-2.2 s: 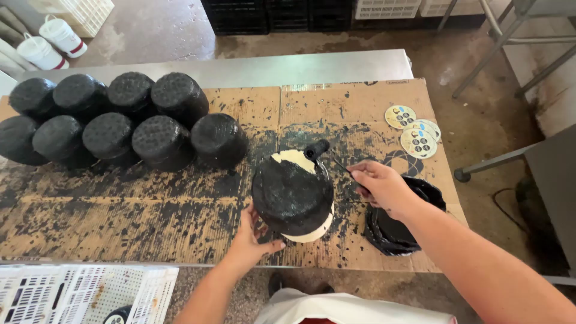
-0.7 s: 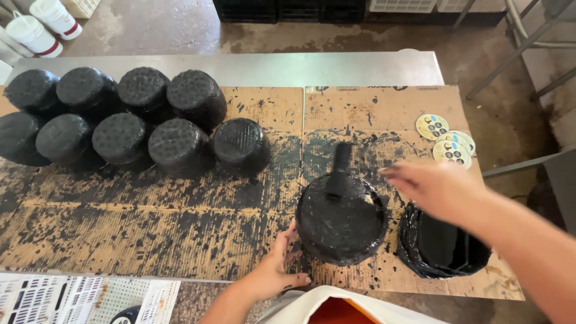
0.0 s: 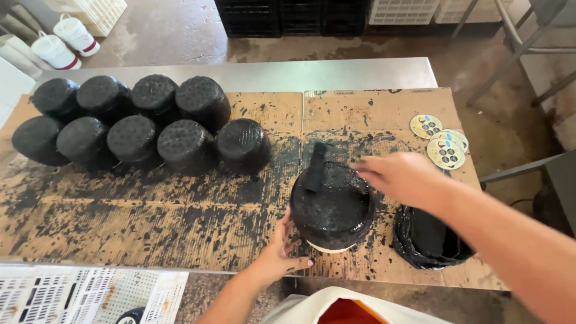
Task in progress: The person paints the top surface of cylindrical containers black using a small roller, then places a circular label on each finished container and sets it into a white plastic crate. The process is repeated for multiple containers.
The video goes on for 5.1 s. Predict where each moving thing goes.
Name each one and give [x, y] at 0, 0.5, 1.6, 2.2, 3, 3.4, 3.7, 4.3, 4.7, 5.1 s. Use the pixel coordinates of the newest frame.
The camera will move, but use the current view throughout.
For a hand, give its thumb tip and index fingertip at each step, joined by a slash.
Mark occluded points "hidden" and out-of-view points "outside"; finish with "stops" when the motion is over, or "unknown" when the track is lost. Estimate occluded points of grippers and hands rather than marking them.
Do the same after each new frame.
small black paint roller: [317, 164] [335, 169] [359, 199] [393, 175] [321, 178] [413, 172] [412, 155] [396, 183] [414, 194] [373, 245]
left hand: [311, 264]/[284, 206] [313, 257]/[285, 207] [323, 253]/[283, 201] [327, 246]/[285, 199] [339, 253]/[289, 210] [336, 249]/[286, 212] [336, 253]/[290, 220] [291, 190]/[307, 178] [286, 147]/[319, 162] [260, 181]/[287, 181]
right hand: [364, 177]/[361, 174] [382, 177]/[378, 173] [412, 230]/[406, 224] [450, 207]/[440, 196] [367, 195]/[367, 185] [466, 207]/[454, 200] [427, 202]/[422, 191] [397, 231]/[392, 221] [439, 243]/[434, 228] [415, 243]/[412, 241]

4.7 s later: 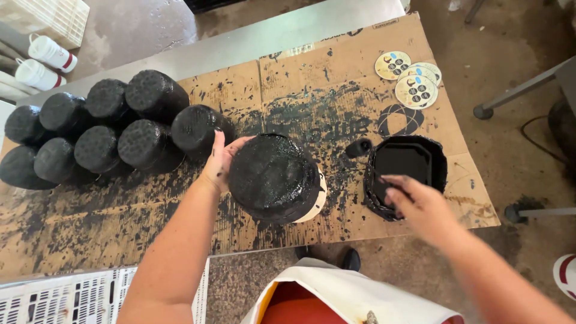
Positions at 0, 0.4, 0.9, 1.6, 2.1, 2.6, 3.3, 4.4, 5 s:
small black paint roller: [360, 148] [304, 214] [300, 213] [398, 101] [431, 190] [419, 201] [417, 200] [409, 210] [409, 210]
round printed label: [416, 92] [416, 92] [416, 92] [416, 92] [416, 92] [416, 92] [416, 92] [412, 85] [413, 71]
left hand: [213, 129]/[258, 136] [201, 169]/[236, 161] [205, 203]/[237, 184] [216, 209]/[236, 184] [222, 209]/[243, 187] [227, 210]/[242, 192] [229, 209]/[247, 196] [215, 238]/[222, 231] [220, 231]/[229, 222]
right hand: [390, 195]/[384, 180] [348, 204]/[350, 201] [350, 194]/[359, 195] [452, 138]/[448, 124] [437, 230]/[445, 223] [420, 235]/[429, 226] [428, 239]/[430, 232] [396, 101]/[422, 79] [403, 85]/[408, 88]

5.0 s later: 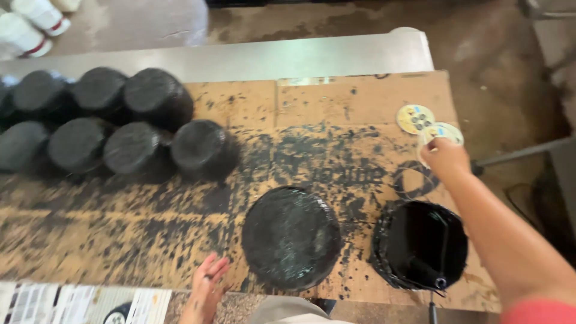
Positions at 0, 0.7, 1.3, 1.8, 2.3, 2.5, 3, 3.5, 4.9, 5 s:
black-coated cylindrical wheel: [292, 238] [292, 238] [292, 238] [292, 238] [292, 238] [292, 238] [292, 238] [292, 238] [141, 311] outside
round printed label: [437, 138] [273, 241] [284, 242] [274, 242] [267, 240] [270, 236] [277, 237] [273, 237] [129, 323] outside
left hand: [205, 272]/[213, 256] [189, 281]/[207, 253] [283, 264]/[274, 219] [262, 232]/[248, 186] [235, 266]/[248, 244] [240, 255]/[250, 229] [243, 259]/[253, 224] [239, 256]/[251, 228] outside/[105, 316] outside
right hand: [425, 149]/[428, 151] [294, 281]/[296, 264] [302, 245]/[298, 217] [310, 228]/[309, 197] [296, 256]/[280, 246] [295, 270]/[280, 263] [311, 212]/[305, 207] [311, 263]/[297, 260] unknown

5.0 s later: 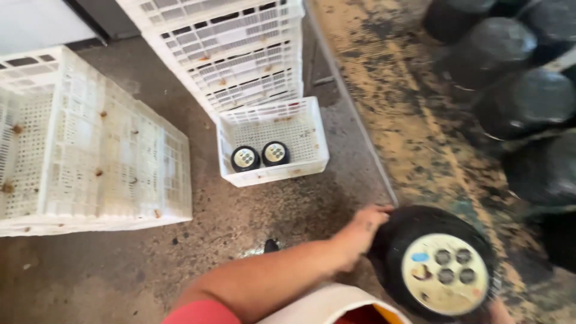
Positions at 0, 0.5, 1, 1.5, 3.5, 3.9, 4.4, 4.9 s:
black-coated cylindrical wheel: [434, 264] [288, 158] [261, 127] [251, 129] hidden hidden hidden hidden
round printed label: [445, 274] [292, 159] [267, 127] [254, 129] hidden hidden hidden hidden
left hand: [393, 221]/[403, 217] [252, 135]/[258, 135] [238, 128]/[240, 127] [233, 127]/[235, 127] [380, 194]/[380, 189] [572, 152]/[559, 131] outside/[575, 128] outside

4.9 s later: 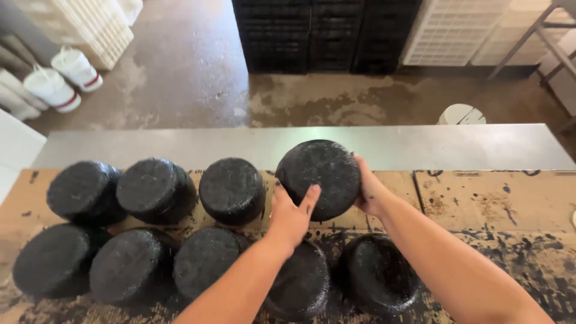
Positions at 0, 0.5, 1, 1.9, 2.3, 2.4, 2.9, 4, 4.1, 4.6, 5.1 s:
black-coated cylindrical wheel with pale end: [319, 179] [512, 319] outside outside stops
left hand: [319, 185]/[280, 181] outside/[420, 255] outside outside outside outside outside outside outside outside outside
right hand: [357, 152]/[337, 167] outside/[481, 257] outside outside outside outside outside outside outside outside outside

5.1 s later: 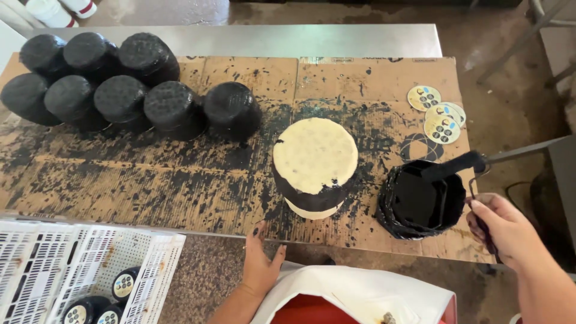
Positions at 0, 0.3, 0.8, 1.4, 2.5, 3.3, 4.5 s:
small black paint roller: [457, 166] [381, 135] [348, 136] [341, 151] [322, 134] [286, 119] [319, 158]
left hand: [283, 244]/[264, 222] [278, 237]/[262, 213] [248, 237]/[234, 215] [242, 233]/[233, 210] [232, 230]/[226, 206] [240, 228]/[232, 205] [224, 234]/[221, 213]
right hand: [473, 205]/[468, 203] [423, 176]/[411, 170] [389, 158]/[381, 160] [375, 172]/[371, 173] [354, 147]/[354, 149] [319, 124]/[327, 126] [336, 208]/[341, 198]

